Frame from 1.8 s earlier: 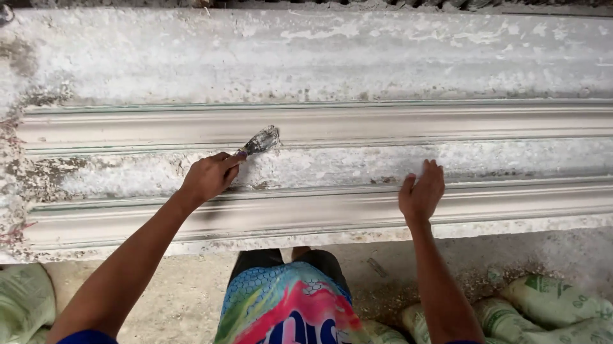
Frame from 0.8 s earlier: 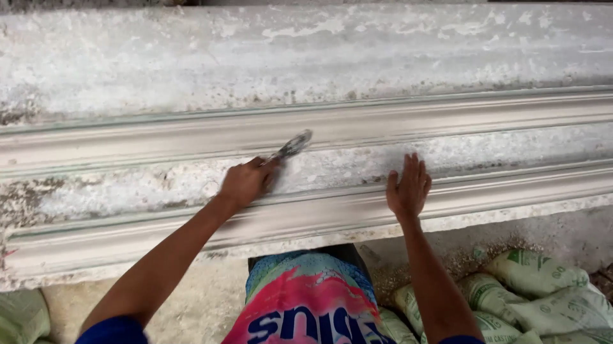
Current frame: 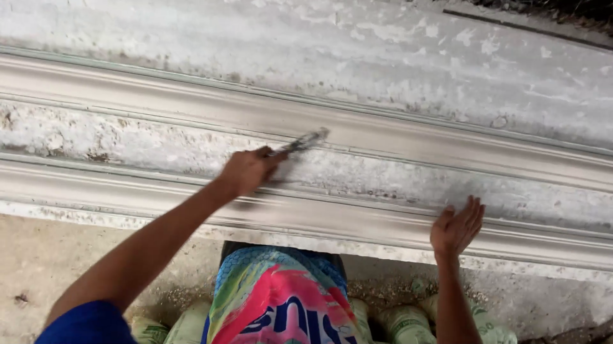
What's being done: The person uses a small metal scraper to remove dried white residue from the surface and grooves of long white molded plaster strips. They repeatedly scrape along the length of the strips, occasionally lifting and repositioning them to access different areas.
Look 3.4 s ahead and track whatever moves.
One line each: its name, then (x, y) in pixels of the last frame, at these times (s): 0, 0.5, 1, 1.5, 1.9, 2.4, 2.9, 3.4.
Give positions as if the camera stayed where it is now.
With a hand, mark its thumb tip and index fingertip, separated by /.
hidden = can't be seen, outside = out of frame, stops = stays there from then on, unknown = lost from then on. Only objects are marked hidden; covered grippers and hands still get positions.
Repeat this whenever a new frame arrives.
small metal scraper with purple handle: (297, 146) (336, 155) (411, 166) (504, 179) (544, 186) (605, 197) outside outside
left hand: (270, 170)/(284, 158) (313, 176)/(327, 166) (389, 182)/(400, 174) (477, 196)/(489, 189) (516, 202)/(528, 195) (581, 211)/(589, 205) outside outside
right hand: (446, 208)/(467, 198) (448, 212)/(469, 202) (517, 234)/(532, 217) outside outside outside outside outside

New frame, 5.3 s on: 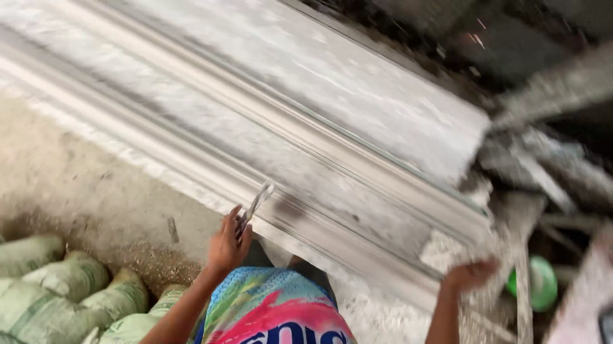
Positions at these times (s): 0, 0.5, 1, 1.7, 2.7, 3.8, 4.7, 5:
small metal scraper with purple handle: (253, 207) (64, 235) outside outside outside outside outside outside
left hand: (248, 226)/(240, 205) (73, 252)/(70, 249) outside outside outside outside outside outside
right hand: (481, 262)/(493, 258) (225, 169)/(229, 158) (11, 108)/(20, 106) outside outside outside outside outside

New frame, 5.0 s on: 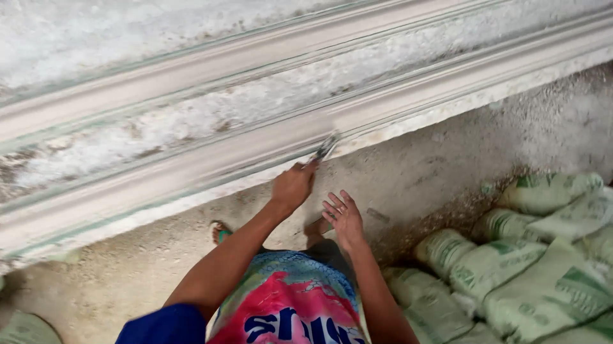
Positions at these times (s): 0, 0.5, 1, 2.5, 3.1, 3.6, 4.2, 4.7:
small metal scraper with purple handle: (322, 153) (435, 115) (571, 57) outside (606, 153) (512, 243) (329, 188) (167, 159)
left hand: (310, 176)/(319, 167) (429, 137)/(430, 127) (564, 78)/(565, 72) outside outside/(605, 157) (535, 241)/(512, 244) (331, 207)/(330, 205) (153, 173)/(146, 164)
right hand: (347, 197)/(342, 194) (476, 150)/(460, 151) (553, 111)/(531, 111) outside (602, 80)/(598, 88) (558, 184)/(543, 189) (350, 187)/(324, 186) (177, 162)/(170, 153)

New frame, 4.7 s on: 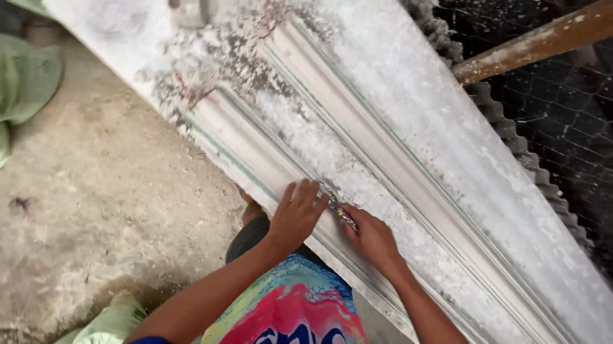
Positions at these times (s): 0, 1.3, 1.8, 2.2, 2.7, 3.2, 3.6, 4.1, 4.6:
small metal scraper with purple handle: (338, 209) (266, 101) (319, 169) (364, 211) (418, 264) outside outside outside outside
left hand: (322, 205)/(327, 198) (267, 114)/(251, 93) (311, 162)/(322, 162) (357, 204)/(365, 209) (414, 261)/(421, 260) (494, 339)/(492, 337) outside outside outside
right hand: (343, 224)/(342, 206) (262, 134)/(273, 115) (398, 299)/(421, 327) (395, 294)/(432, 324) (403, 297)/(432, 325) outside outside outside outside

